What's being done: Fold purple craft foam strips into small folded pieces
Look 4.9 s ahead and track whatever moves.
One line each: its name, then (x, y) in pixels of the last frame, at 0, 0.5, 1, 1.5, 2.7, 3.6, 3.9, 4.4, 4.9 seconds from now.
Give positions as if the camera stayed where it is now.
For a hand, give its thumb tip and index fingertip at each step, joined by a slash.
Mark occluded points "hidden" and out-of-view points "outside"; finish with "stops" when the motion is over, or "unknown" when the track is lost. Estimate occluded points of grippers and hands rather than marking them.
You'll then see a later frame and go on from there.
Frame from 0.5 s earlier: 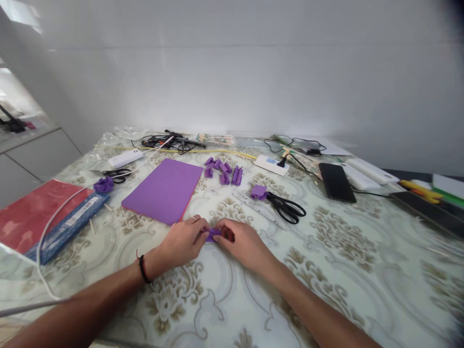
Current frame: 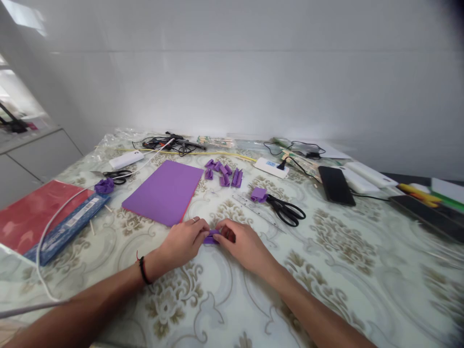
left hand: (205, 232)/(207, 234) (206, 237)/(210, 237) (202, 237)/(209, 236) (204, 237)/(218, 239) (207, 245)/(207, 244) (216, 232)/(214, 237) stops
right hand: (215, 235)/(215, 234) (217, 240)/(216, 233) (219, 242)/(216, 247) (216, 248)/(216, 250) (216, 245)/(216, 235) (216, 228)/(229, 241) (216, 230)/(217, 228) (216, 226)/(221, 231) (215, 228)/(226, 241)

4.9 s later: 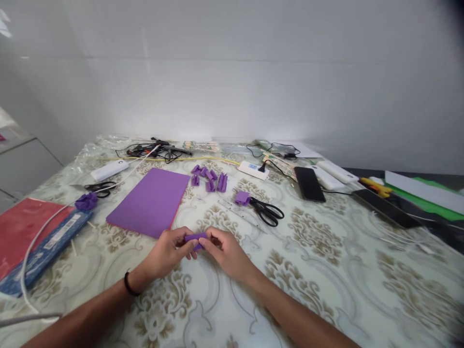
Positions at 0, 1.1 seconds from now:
left hand: (200, 240)/(199, 246) (199, 238)/(189, 249)

